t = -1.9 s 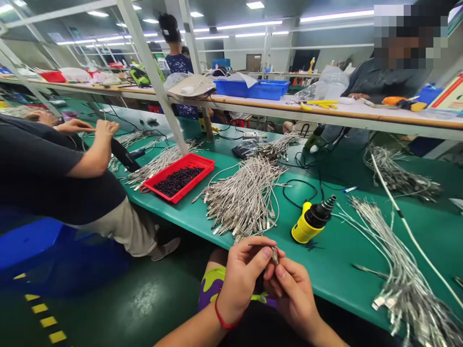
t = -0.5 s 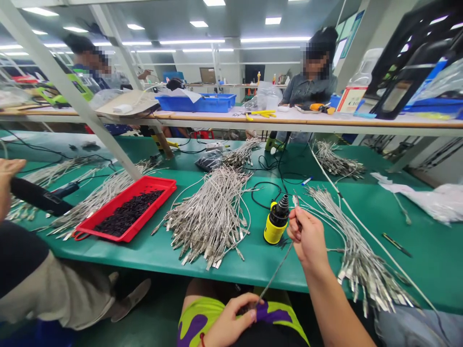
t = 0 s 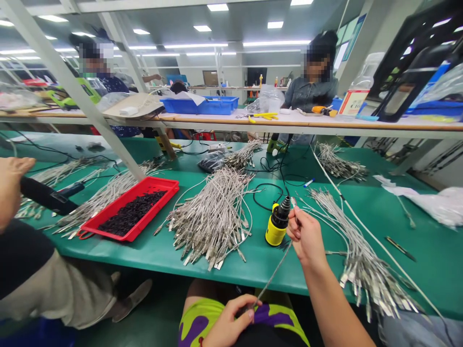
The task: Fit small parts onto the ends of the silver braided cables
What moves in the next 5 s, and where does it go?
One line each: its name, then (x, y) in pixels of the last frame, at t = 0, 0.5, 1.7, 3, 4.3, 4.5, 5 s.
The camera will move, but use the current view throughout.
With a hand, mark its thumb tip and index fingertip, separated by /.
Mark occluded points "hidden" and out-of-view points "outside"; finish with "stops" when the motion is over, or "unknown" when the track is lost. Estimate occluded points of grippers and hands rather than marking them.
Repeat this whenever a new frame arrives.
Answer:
silver braided cable: (280, 262) (281, 263) (282, 264) (286, 264) (307, 271) (304, 267) (302, 266)
left hand: (255, 312)/(259, 305) (255, 312)/(259, 307) (257, 314)/(261, 309) (259, 316)/(262, 309) (273, 315)/(276, 295) (268, 312)/(272, 292) (266, 314)/(270, 294)
right hand: (296, 207)/(291, 217) (296, 208)/(292, 218) (303, 209)/(295, 218) (309, 211)/(299, 219) (302, 213)/(299, 210) (299, 215)/(295, 209) (297, 214)/(294, 209)

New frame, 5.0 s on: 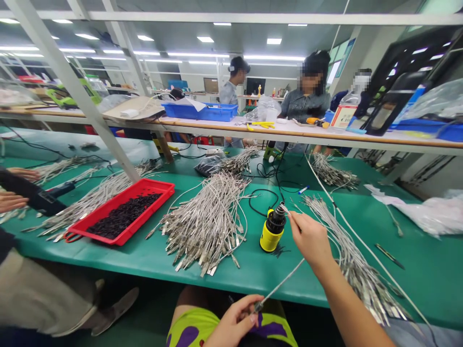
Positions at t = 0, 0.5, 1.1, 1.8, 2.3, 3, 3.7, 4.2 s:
silver braided cable: (294, 270) (294, 271) (294, 272) (294, 272) (292, 274) (312, 264) (325, 267) (322, 275)
left hand: (259, 320)/(263, 300) (258, 321)/(262, 301) (259, 321)/(262, 302) (255, 323)/(259, 304) (255, 323)/(259, 309) outside/(271, 308) outside/(296, 321) outside/(296, 324)
right hand: (290, 219)/(288, 214) (291, 221)/(287, 216) (288, 224)/(286, 217) (292, 227)/(289, 222) (303, 217)/(296, 218) (305, 206)/(302, 208) (286, 201)/(297, 215) (301, 223)/(299, 222)

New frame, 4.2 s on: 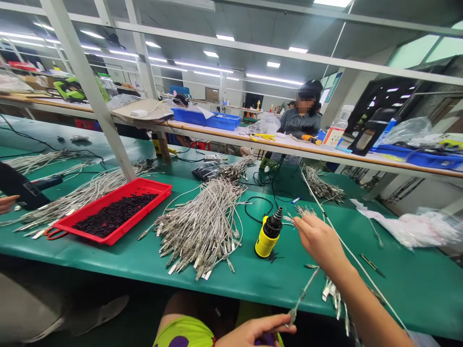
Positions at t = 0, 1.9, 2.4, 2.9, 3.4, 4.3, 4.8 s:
silver braided cable: (316, 271) (344, 261) (316, 282) (283, 306) (242, 336) outside outside
right hand: (298, 225)/(296, 225) (343, 233)/(337, 226) unknown

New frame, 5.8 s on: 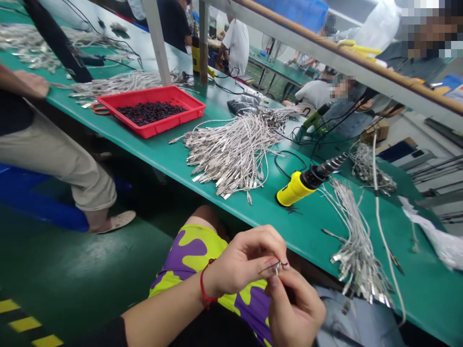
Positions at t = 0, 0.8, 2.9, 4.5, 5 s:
silver braided cable: (276, 269) (286, 273) (407, 238) (382, 191) (379, 185)
left hand: (286, 268)/(289, 272) (285, 266)/(285, 272) (429, 233)/(408, 232) unknown
right hand: (269, 273)/(269, 279) (266, 269)/(265, 273) (407, 249)/(401, 245) (389, 178)/(371, 182) (382, 173)/(367, 180)

